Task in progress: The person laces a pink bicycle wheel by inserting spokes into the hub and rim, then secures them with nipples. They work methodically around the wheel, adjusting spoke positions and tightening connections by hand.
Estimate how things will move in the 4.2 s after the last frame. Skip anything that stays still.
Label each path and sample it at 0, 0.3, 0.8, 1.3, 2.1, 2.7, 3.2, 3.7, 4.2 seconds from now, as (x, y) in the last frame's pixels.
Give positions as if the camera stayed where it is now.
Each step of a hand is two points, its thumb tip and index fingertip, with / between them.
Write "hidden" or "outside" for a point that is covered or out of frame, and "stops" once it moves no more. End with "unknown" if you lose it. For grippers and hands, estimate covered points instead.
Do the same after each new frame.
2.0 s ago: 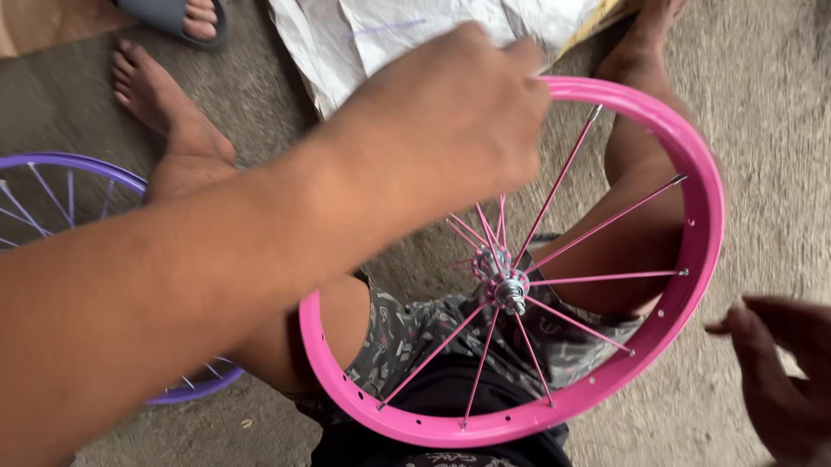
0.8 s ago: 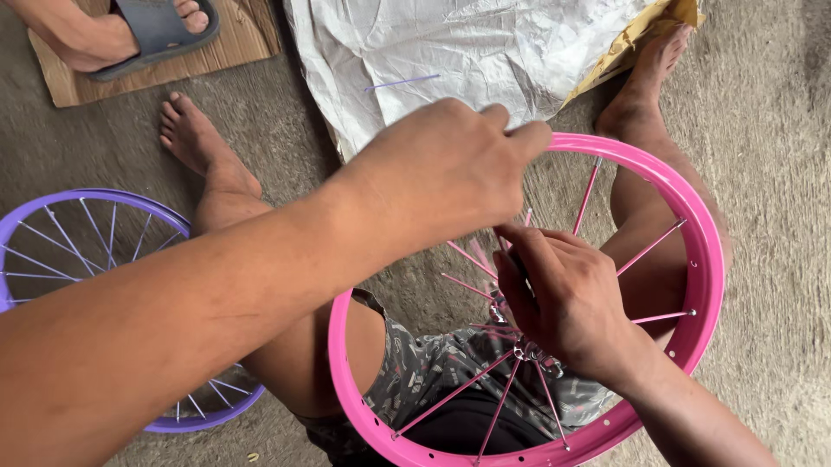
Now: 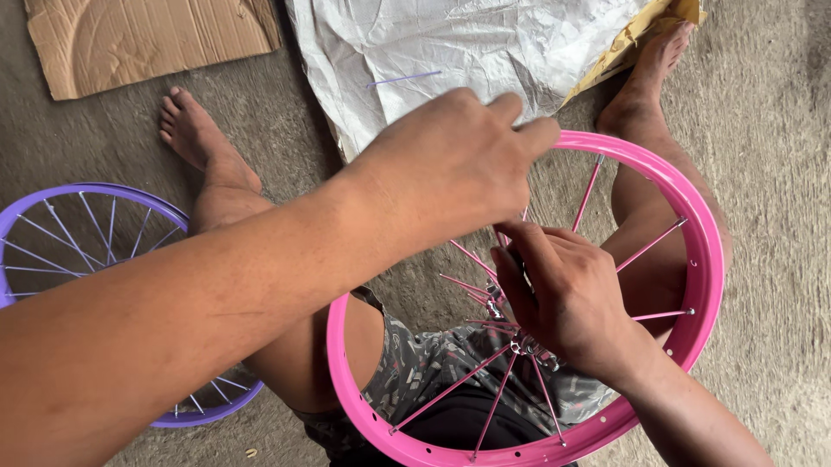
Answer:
pink bicycle wheel: (525, 302) (520, 301) (514, 294) (513, 286) (523, 277) (528, 274) stops
left hand: (468, 180)/(459, 172) (474, 180)/(471, 178) (467, 187)/(468, 177) (470, 177)/(456, 172) (488, 319)/(504, 286) (501, 318)/(499, 302) (508, 323)/(506, 311) (489, 314)/(492, 291) (450, 321)/(456, 306)
right hand: (495, 256)/(501, 233) (494, 257)/(500, 233) (489, 254)/(497, 237) (489, 248)/(497, 233) (485, 237)/(488, 210) (488, 239)/(493, 211) (486, 238)/(490, 210) (484, 235)/(490, 205) (517, 271)/(496, 198)

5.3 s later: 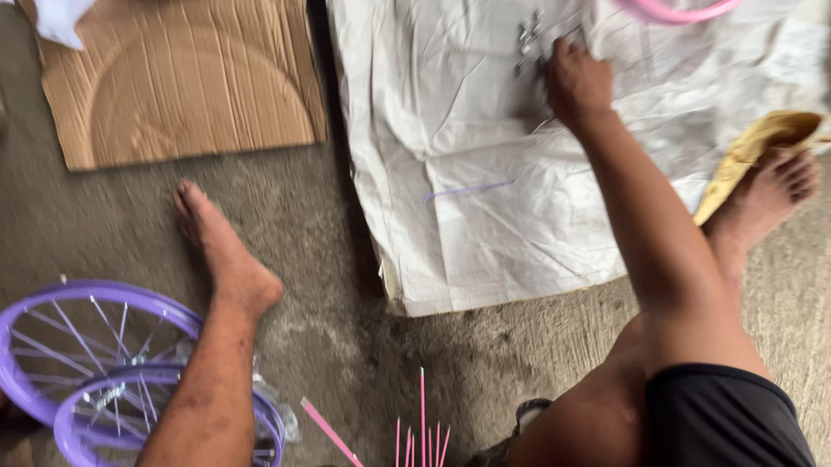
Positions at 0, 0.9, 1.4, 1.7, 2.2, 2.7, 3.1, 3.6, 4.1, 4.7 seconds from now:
pink bicycle wheel: (418, 448) outside outside outside outside outside outside outside outside outside
small bunch of silver spoke nipples: (547, 60) outside hidden hidden hidden hidden hidden hidden hidden hidden
left hand: (175, 169)/(166, 178) outside/(146, 393) outside outside outside outside outside outside outside outside
right hand: (533, 53)/(549, 31) outside outside outside outside outside outside outside outside outside

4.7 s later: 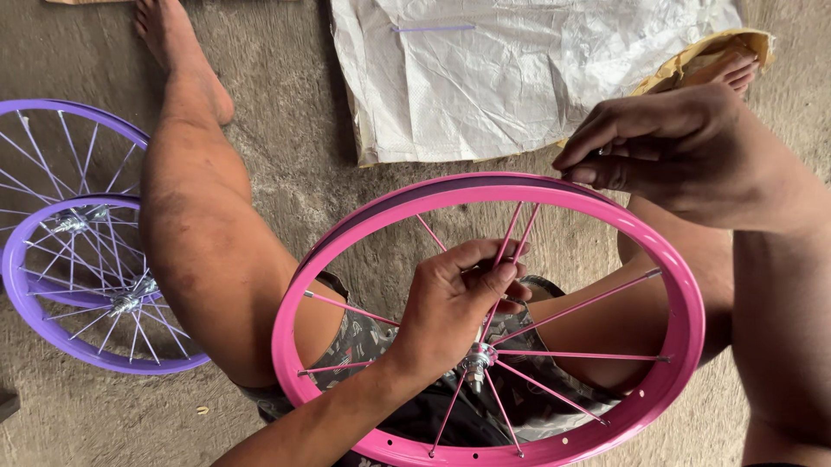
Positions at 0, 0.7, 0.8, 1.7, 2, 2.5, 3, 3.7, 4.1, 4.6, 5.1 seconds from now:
pink bicycle wheel: (487, 324) (486, 332) (483, 331) (473, 338) (474, 337) (463, 337) stops
left hand: (513, 269)/(526, 253) (519, 289)/(531, 274) (525, 294)/(537, 265) (483, 295)/(477, 269) (488, 296)/(482, 276) (506, 279)/(510, 275) (492, 263)/(500, 248) (506, 265)/(514, 249) (509, 265)/(518, 252) (519, 241)/(528, 226) (531, 215)/(549, 226)
right hand: (588, 179)/(571, 167) (590, 189)/(572, 178) (592, 187)/(574, 176) (556, 171)/(546, 167) (551, 172)/(545, 167) (561, 190)/(559, 182) (560, 193)/(551, 191) (563, 213)/(554, 199) (560, 217)/(549, 199) (558, 212)/(543, 196) (569, 208)/(548, 192)

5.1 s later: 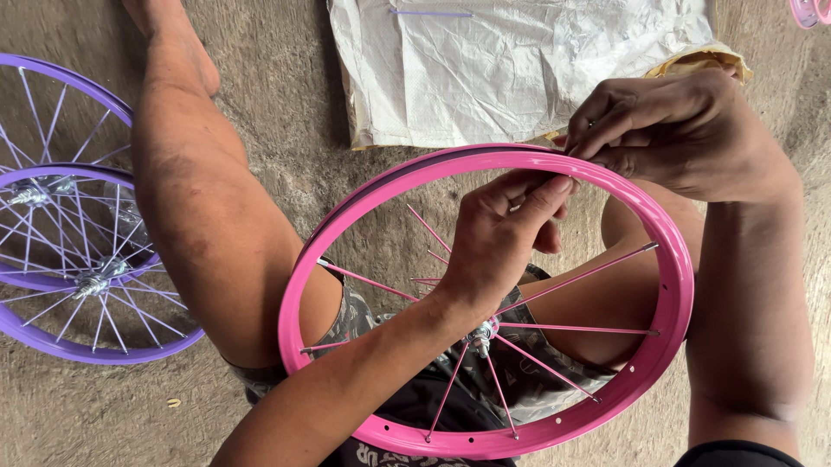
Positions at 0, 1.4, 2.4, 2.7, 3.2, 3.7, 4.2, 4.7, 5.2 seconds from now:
left hand: (564, 182)/(577, 195) (569, 199)/(572, 188) (559, 194)/(570, 182) stops

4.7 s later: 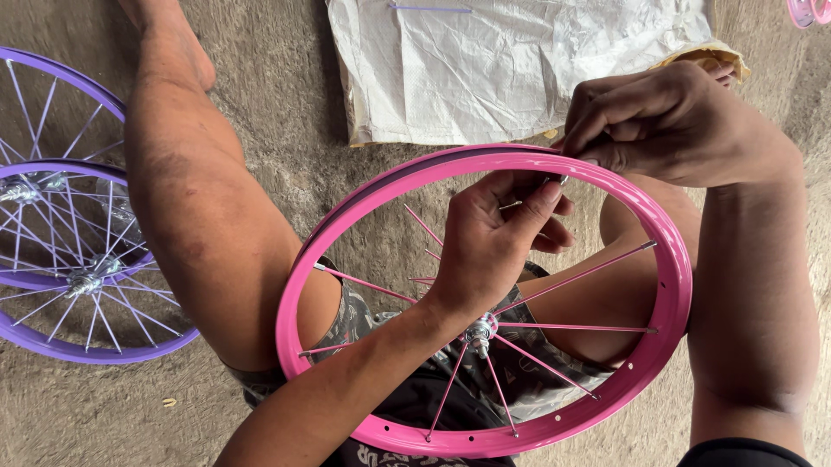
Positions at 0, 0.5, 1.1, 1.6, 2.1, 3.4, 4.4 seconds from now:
pink bicycle wheel: (484, 304) (485, 304) (484, 303) (484, 303) (485, 303) (491, 297) (502, 292)
left hand: (553, 189)/(567, 181) (556, 191)/(568, 182) (558, 191)/(571, 183) (554, 192)/(568, 181) (556, 192)/(570, 181) (560, 201)/(565, 206) (557, 210)/(562, 217)
right hand: (586, 172)/(577, 161) (602, 180)/(577, 163) (597, 167)/(573, 154) (600, 179)/(576, 162) (601, 182)/(578, 164) (584, 183)/(563, 173) (577, 184)/(559, 178)

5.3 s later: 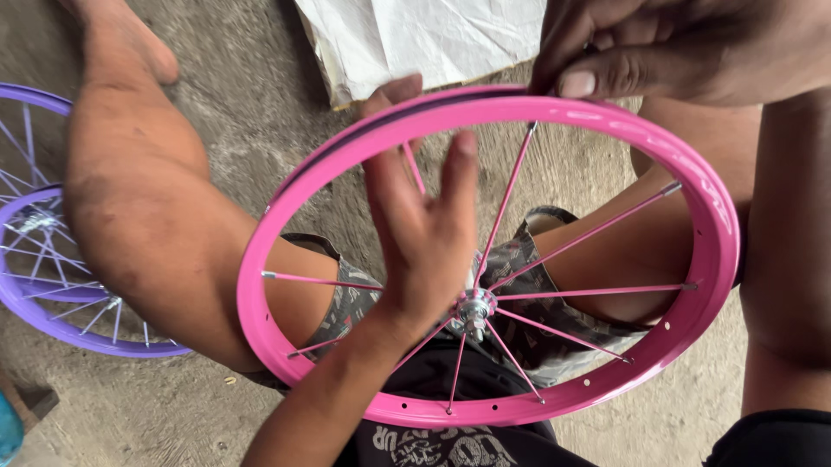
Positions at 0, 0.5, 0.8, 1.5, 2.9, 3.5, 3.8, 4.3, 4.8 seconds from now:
pink bicycle wheel: (487, 262) (492, 277) (490, 282) (488, 281) (488, 278) (490, 279) (490, 277) (492, 282) (491, 293)
small bunch of silver spoke nipples: hidden (580, 49) (576, 45) (562, 36) (558, 39) (549, 42) (548, 45) (536, 61) hidden
left hand: (468, 128)/(433, 91) (540, 136)/(545, 112) (510, 116)/(552, 116) (526, 123)/(542, 90) (524, 128)/(544, 110) (536, 114)/(558, 105) (541, 115)/(558, 100) (527, 141)/(520, 133) (476, 219)/(450, 141)
right hand: (570, 90)/(544, 93) (566, 82)/(542, 79) (559, 84)/(532, 77) (537, 83)/(510, 66) (538, 83)/(508, 62) (554, 76)/(508, 64) (562, 76)/(514, 57) (526, 113)/(494, 93) (551, 120)/(513, 76)

